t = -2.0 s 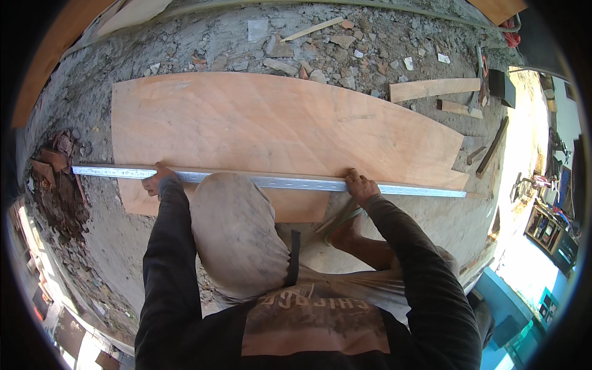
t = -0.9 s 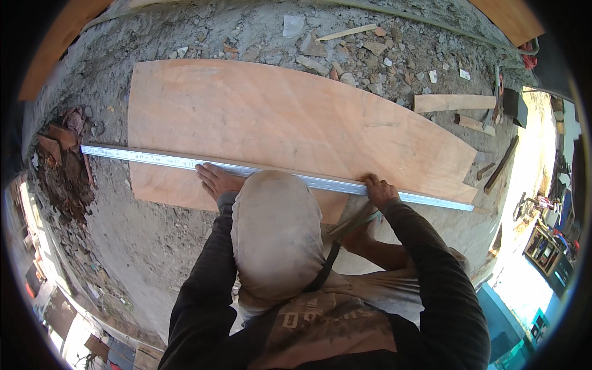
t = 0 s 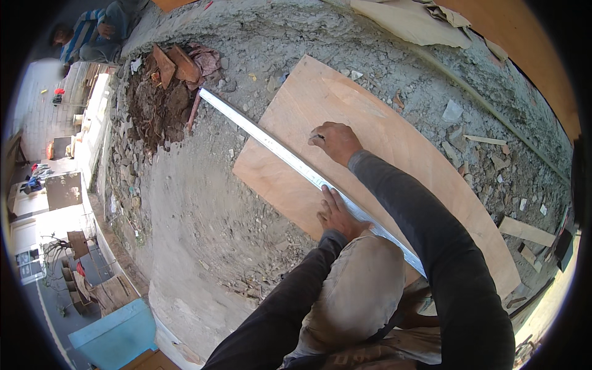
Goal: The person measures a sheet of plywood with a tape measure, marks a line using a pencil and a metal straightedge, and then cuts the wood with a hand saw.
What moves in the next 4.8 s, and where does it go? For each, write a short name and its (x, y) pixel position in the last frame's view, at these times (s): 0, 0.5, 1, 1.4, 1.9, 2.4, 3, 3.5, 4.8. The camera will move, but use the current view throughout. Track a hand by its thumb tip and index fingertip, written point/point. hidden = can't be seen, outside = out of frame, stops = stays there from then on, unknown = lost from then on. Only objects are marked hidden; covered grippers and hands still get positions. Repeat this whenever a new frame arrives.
long metal straightedge: (326, 187) (275, 142) (341, 201) (370, 223) (370, 219) (396, 206) (462, 147) (456, 145) (456, 145)
pencil: (319, 138) hidden hidden hidden (443, 260) (457, 246) (495, 179) (512, 121) hidden
left hand: (369, 225)/(329, 190) (362, 214)/(350, 198) (369, 224)/(326, 190) (364, 222)/(321, 188) (366, 220)/(326, 188) (345, 193)/(319, 167) (378, 278)/(378, 250) (373, 294)/(372, 272) (443, 240)/(458, 217)
right hand: (312, 141)/(316, 138) (262, 126)/(263, 126) (348, 198)/(350, 195) (422, 266)/(417, 254) (441, 274)/(440, 266) (449, 267)/(457, 253) (505, 194)/(511, 185) (523, 139)/(527, 130) (506, 285)/(506, 286)

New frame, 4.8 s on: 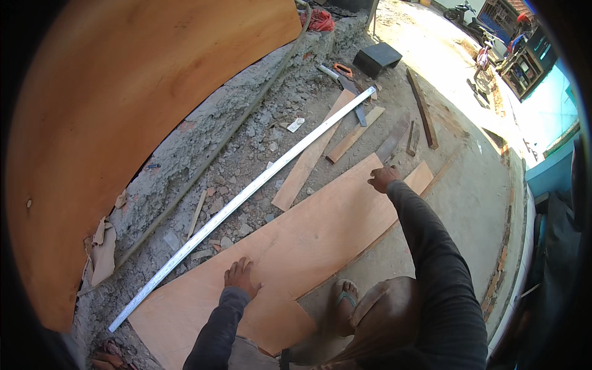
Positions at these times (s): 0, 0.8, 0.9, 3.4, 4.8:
notched plywood sheet: (282, 259) (282, 259) (282, 259) (265, 275) (217, 283)
hand saw with orange handle: (350, 87) (349, 86) (349, 86) hidden (414, 240)
left hand: (262, 287)/(249, 265) (285, 281)/(260, 252) (285, 281)/(260, 252) (321, 330)/(323, 324) (253, 335)/(253, 311)
right hand: (368, 182)/(373, 178) (362, 128)/(366, 132) (361, 129)/(365, 132) unknown

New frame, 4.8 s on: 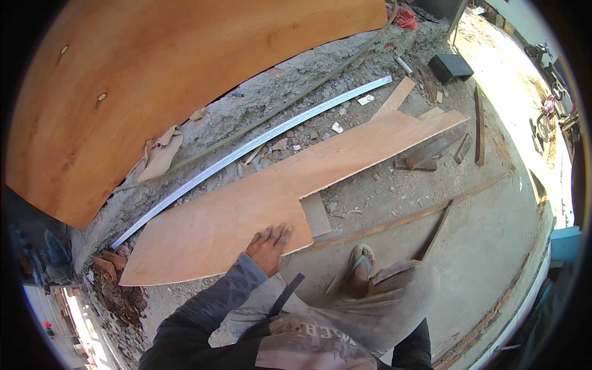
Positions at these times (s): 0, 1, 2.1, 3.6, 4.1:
notched plywood sheet: (259, 208) (255, 213) (248, 205) (255, 160) (272, 174)
hand saw with orange handle: (437, 231) (312, 219) (320, 244) (316, 216) (481, 185)
left hand: (276, 253)/(287, 230) (271, 254)/(287, 233) (271, 240)/(285, 220) (242, 168)/(248, 151) (163, 235)/(137, 221)
right hand: (418, 283)/(425, 281) (330, 273)/(335, 258) (346, 304)/(352, 287) (328, 262)/(337, 245) (467, 227)/(475, 211)

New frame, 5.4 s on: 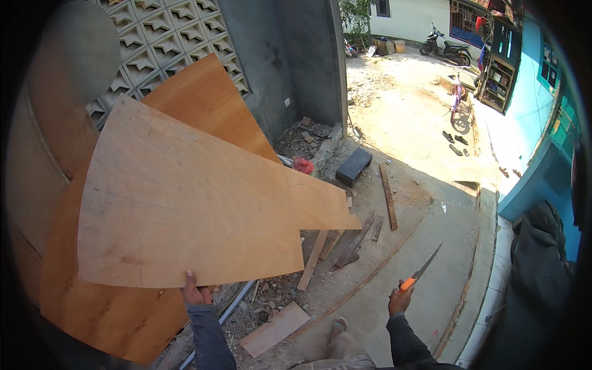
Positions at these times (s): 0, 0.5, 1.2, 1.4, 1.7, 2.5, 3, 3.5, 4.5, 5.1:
notched plywood sheet: (204, 203) (391, 106) (458, 114) (462, 121) (437, 152) (442, 146) (452, 136) (447, 133) (442, 176) (436, 173)
hand saw with orange handle: (419, 272) (488, 168) (536, 163) (529, 150) (501, 151) (448, 161) (448, 148) (439, 140) hidden hidden
small black wooden stool: (353, 166) (353, 166) (353, 166) (353, 166) (353, 166) (353, 166) (353, 166) (353, 166) (363, 183) (372, 186)
left hand: (190, 273)/(187, 264) (282, 106)/(278, 82) (330, 176)/(329, 172) (275, 268)/(271, 267) (274, 246)/(271, 246) (329, 135)/(328, 138) (352, 121)/(352, 123) (342, 136)/(340, 138) (362, 176)/(350, 179) (372, 182)/(366, 187)
right hand: (398, 287)/(411, 279) (468, 178)/(482, 163) (511, 158)/(520, 164) (492, 165)/(517, 166) (467, 171)/(489, 166) (439, 160)/(448, 165) (440, 145)/(450, 150) (431, 138)/(443, 144) (445, 156)/(452, 159) (440, 150)/(448, 154)

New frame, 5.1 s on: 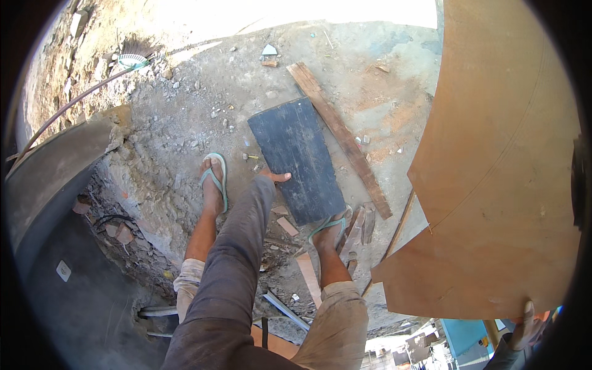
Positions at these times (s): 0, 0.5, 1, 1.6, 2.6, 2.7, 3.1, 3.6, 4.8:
notched plywood sheet: (500, 185) (548, 190) (461, 220) (295, 199) (285, 185) (284, 184) (260, 191) (266, 175) (267, 168)
hand saw with orange handle: hidden hidden hidden (397, 151) (388, 182) (382, 179) (363, 192) (374, 184) (354, 139)
small black wooden stool: (296, 161) (323, 181) (323, 181) (323, 181) (323, 181) (323, 181) (323, 181) (323, 181) hidden
left hand: (293, 174)/(283, 165) (391, 123)/(368, 91) (306, 227)/(319, 214) (218, 192)/(235, 199) (210, 169)/(218, 170) unknown
right hand: (526, 313)/(541, 291) (506, 361)/(531, 324) (541, 285)/(547, 276) (385, 175)/(404, 173) (350, 200)/(368, 195) (347, 200)/(365, 195) (334, 239)/(343, 232) (328, 217)/(345, 213) (314, 181)/(334, 173)

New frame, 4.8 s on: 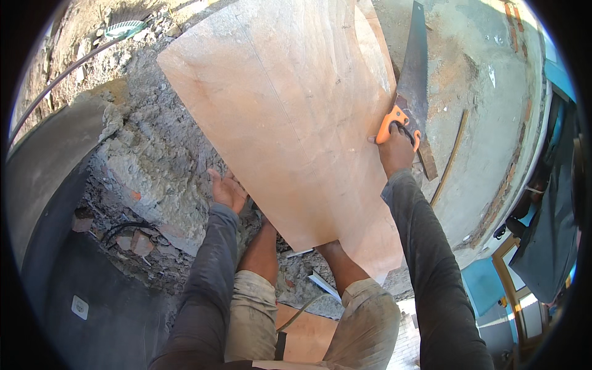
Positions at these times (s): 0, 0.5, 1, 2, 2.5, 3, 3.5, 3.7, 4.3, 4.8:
notched plywood sheet: (310, 129) (301, 120) (306, 118) (289, 103) (287, 116) (285, 117) (288, 114) (280, 118) stops
hand saw with orange handle: (412, 88) (410, 79) (414, 77) (263, 86) (264, 82) (261, 97) (254, 103) (232, 52) (248, 86) (237, 55)
left hand: (221, 166)/(239, 159) (262, 169)/(236, 138) (256, 157)/(241, 139) (215, 26)/(210, 37) (222, 26)/(214, 36) stops
right hand: (372, 138)/(392, 127) (382, 133)/(389, 126) (374, 127)/(388, 121) (292, 150)/(296, 138) (292, 151)/(304, 158) (286, 168)/(293, 141) (271, 163)/(281, 129) (259, 125)/(269, 97) (266, 147)/(279, 114) (273, 127)/(282, 101)

